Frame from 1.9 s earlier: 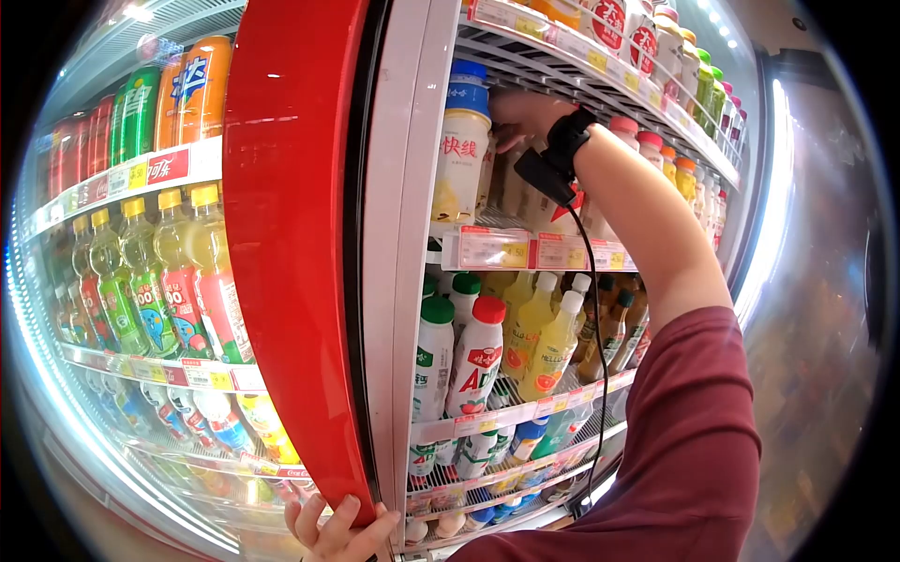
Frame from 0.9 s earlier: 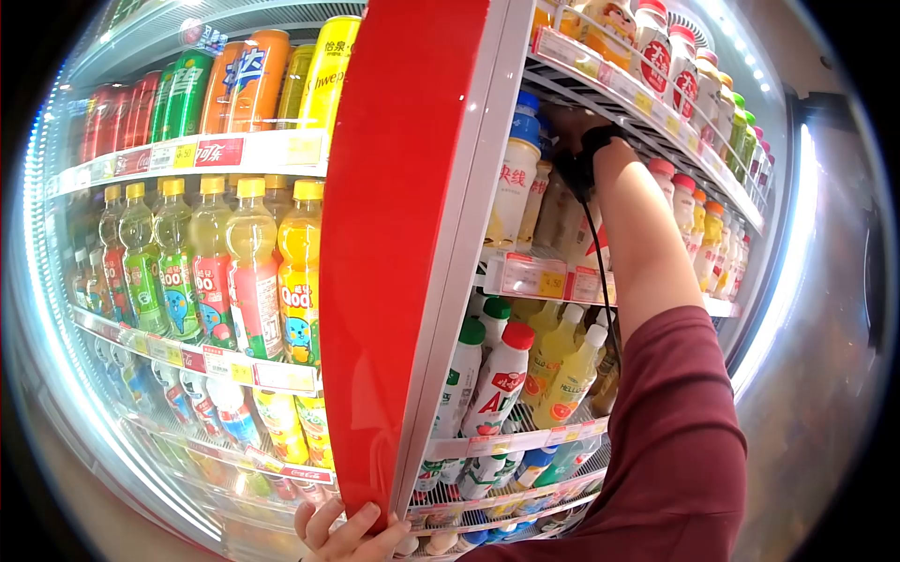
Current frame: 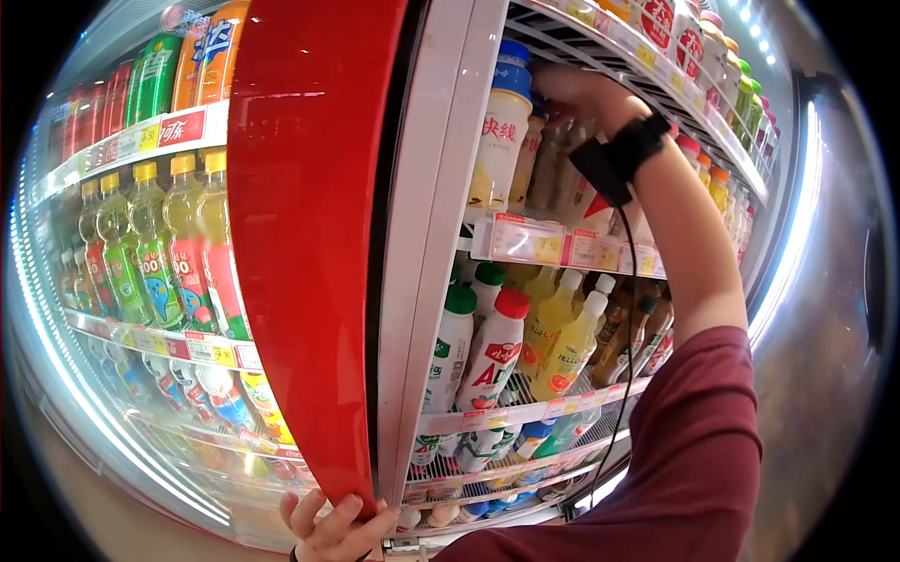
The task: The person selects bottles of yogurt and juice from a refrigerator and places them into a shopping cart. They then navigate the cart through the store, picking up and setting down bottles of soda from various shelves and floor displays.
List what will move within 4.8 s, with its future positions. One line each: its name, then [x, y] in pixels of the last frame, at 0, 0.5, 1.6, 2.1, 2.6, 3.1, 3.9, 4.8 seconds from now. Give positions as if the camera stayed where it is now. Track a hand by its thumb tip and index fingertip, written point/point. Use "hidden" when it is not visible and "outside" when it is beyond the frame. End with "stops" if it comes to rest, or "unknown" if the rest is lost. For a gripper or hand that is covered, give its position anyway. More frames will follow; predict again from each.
blue-capped yogurt drink bottle: [532, 438] [532, 438] [537, 440] [697, 416] [572, 143] [539, 150] [577, 180] [577, 180]
left hand: [363, 506]/[386, 510] [366, 498]/[376, 513] [355, 494]/[372, 503] [364, 498]/[375, 511] [372, 499]/[385, 510] [374, 498]/[380, 508] [362, 489]/[375, 505] [396, 503]/[401, 510]
right hand: [520, 75]/[518, 77] [561, 105]/[565, 84] [538, 439]/[556, 424] [773, 457]/[772, 389] [595, 80]/[594, 79] [550, 73]/[557, 82] unknown

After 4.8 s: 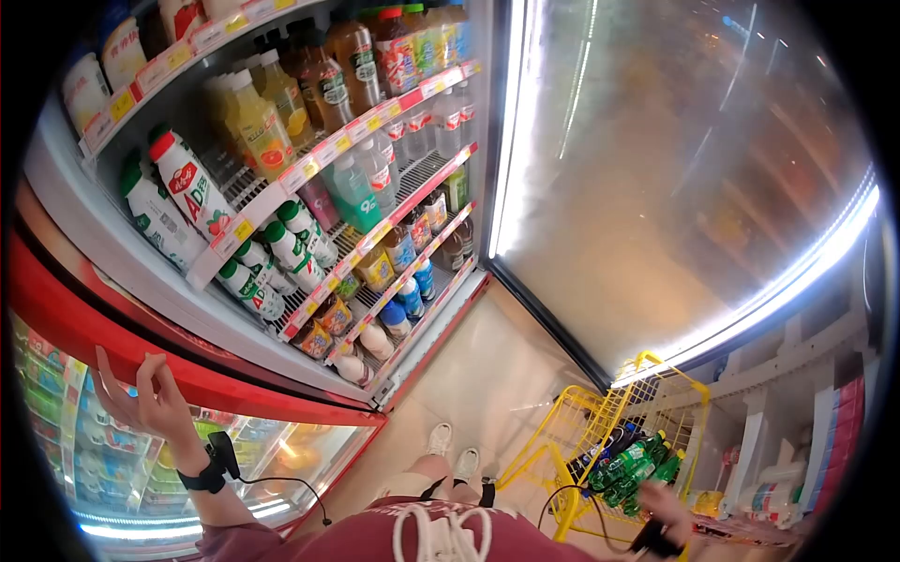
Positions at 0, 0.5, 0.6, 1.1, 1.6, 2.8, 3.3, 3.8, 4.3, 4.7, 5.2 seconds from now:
glass refrigerator door: [668, 190] [668, 190] [668, 190] [685, 187] [693, 222] [648, 183] [395, 247] [450, 246] stops
yellow shopping cart: [626, 450] [626, 450] [626, 450] [626, 450] [626, 450] [626, 450] [533, 524] [545, 493] [569, 426] stops
left hand: [147, 352]/[153, 355] [610, 315]/[622, 320] [647, 329]/[656, 333] [749, 334]/[756, 336] [740, 322]/[749, 321] [715, 454]/[713, 445] [497, 487]/[511, 485] outside outside outside outside
right hand: [640, 498]/[640, 482] [663, 556]/[669, 549] outside outside outside outside outside outside unknown

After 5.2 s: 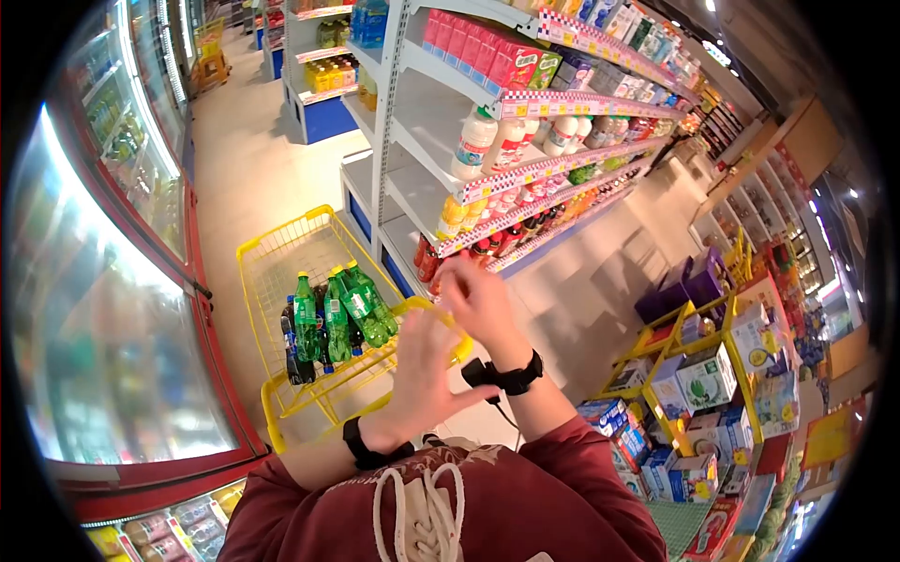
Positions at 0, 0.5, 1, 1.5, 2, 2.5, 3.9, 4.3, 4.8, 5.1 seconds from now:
yellow shopping cart: [326, 316] [311, 321] [301, 313] [313, 321] [303, 296] [282, 231] [306, 139] [339, 128] [379, 119] [405, 121]
left hand: [489, 382]/[476, 325] [547, 378]/[547, 357] [536, 360]/[543, 340] [347, 440]/[321, 433] [290, 378]/[273, 377] [219, 250]/[208, 252] [232, 97]/[229, 97] [269, 75]/[268, 76] [337, 50]/[336, 54] [402, 58]/[404, 60]
right hand: [449, 279]/[447, 275] [444, 356]/[443, 352] [434, 334]/[429, 327] [441, 374]/[434, 357] [388, 322]/[383, 311] [297, 212]/[301, 207] [265, 93]/[272, 99] [299, 72]/[304, 78] [348, 61]/[353, 63] [372, 58]/[375, 60]

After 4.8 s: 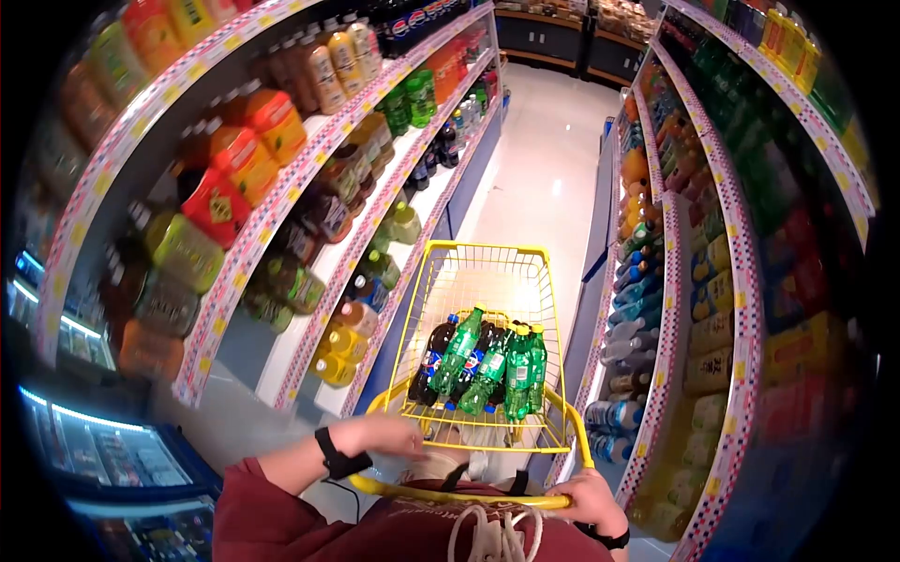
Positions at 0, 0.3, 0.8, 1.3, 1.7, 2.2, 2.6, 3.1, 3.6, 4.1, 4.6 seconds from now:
yellow shopping cart: [481, 351] [503, 270] [540, 193] [555, 132] [555, 128] [554, 140] [554, 139] [553, 139] [553, 142] [554, 141] [555, 131]
Pepsi bottle with blue cap: [433, 360] [433, 360] [488, 225] [515, 95] [472, 113] [456, 145] [456, 145] [455, 143] [450, 147] stops
left hand: [421, 454]/[413, 443] [462, 244]/[460, 239] [514, 196]/[505, 194] [499, 92]/[492, 86] [465, 109]/[461, 101] [454, 139]/[444, 136] [450, 134]/[438, 135] [451, 136]/[441, 134] [437, 136]/[433, 139] [443, 139]/[440, 145] [529, 174]/[523, 175]
right hand: [549, 507]/[550, 493] [549, 424]/[551, 414] [596, 290]/[594, 285] [611, 190]/[612, 188] [610, 170]/[613, 169] [614, 167]/[615, 163] [613, 162]/[611, 159] stops

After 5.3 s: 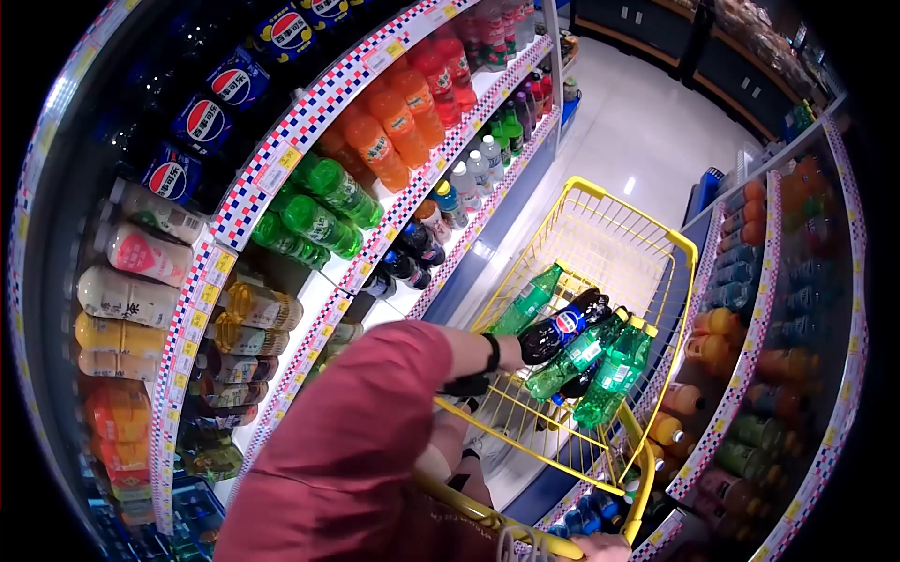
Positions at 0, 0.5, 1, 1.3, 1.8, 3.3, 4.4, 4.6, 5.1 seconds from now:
yellow shopping cart: [584, 337] [584, 341] [567, 336] [567, 330] [568, 324] [604, 261] [645, 211] stops
Pepsi bottle with blue cap: [562, 327] [489, 303] [355, 338] [376, 329] [382, 309] [388, 288] stops
left hand: [522, 365]/[514, 364] [459, 294]/[440, 285] [338, 343]/[321, 335] [367, 323]/[354, 317] [371, 310]/[357, 303] [437, 343]/[428, 339] [457, 306]/[451, 298] [468, 311]/[465, 304] [503, 340]/[506, 333]
right hand: [565, 555]/[576, 548] [567, 556]/[577, 548] [565, 552]/[577, 540] [566, 550]/[577, 540] [565, 552]/[576, 538] [663, 456]/[676, 448] [736, 357]/[744, 361] [744, 367]/[758, 349] [737, 352]/[748, 352]

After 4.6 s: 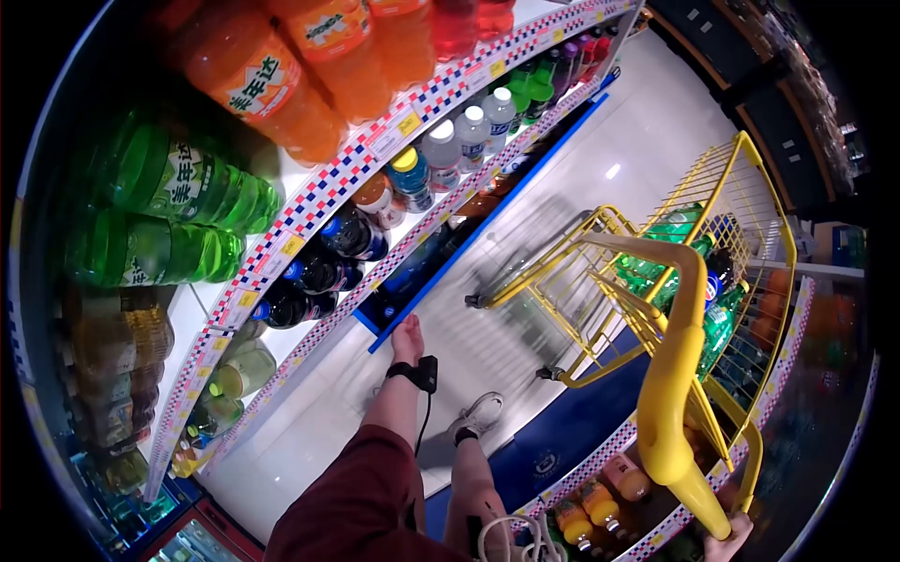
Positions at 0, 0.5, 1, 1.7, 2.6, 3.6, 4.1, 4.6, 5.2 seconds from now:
yellow shopping cart: [689, 281] [694, 289] [744, 316] [755, 287] [803, 353] [741, 325] [718, 299] [698, 293] [712, 291]
Pepsi bottle with blue cap: [716, 281] [716, 281] [716, 281] [721, 295] [763, 268] outside [420, 368] [453, 317] [435, 336]
left hand: [408, 319]/[405, 307] [445, 361]/[451, 351] [610, 412]/[627, 384] [694, 357]/[680, 340] [787, 240]/[766, 221] unknown
right hand: [708, 534]/[729, 522] [711, 527]/[719, 526] [718, 526]/[726, 519] [718, 527]/[726, 521] [727, 530]/[731, 530] [719, 528]/[727, 521] [715, 527]/[722, 523] stops

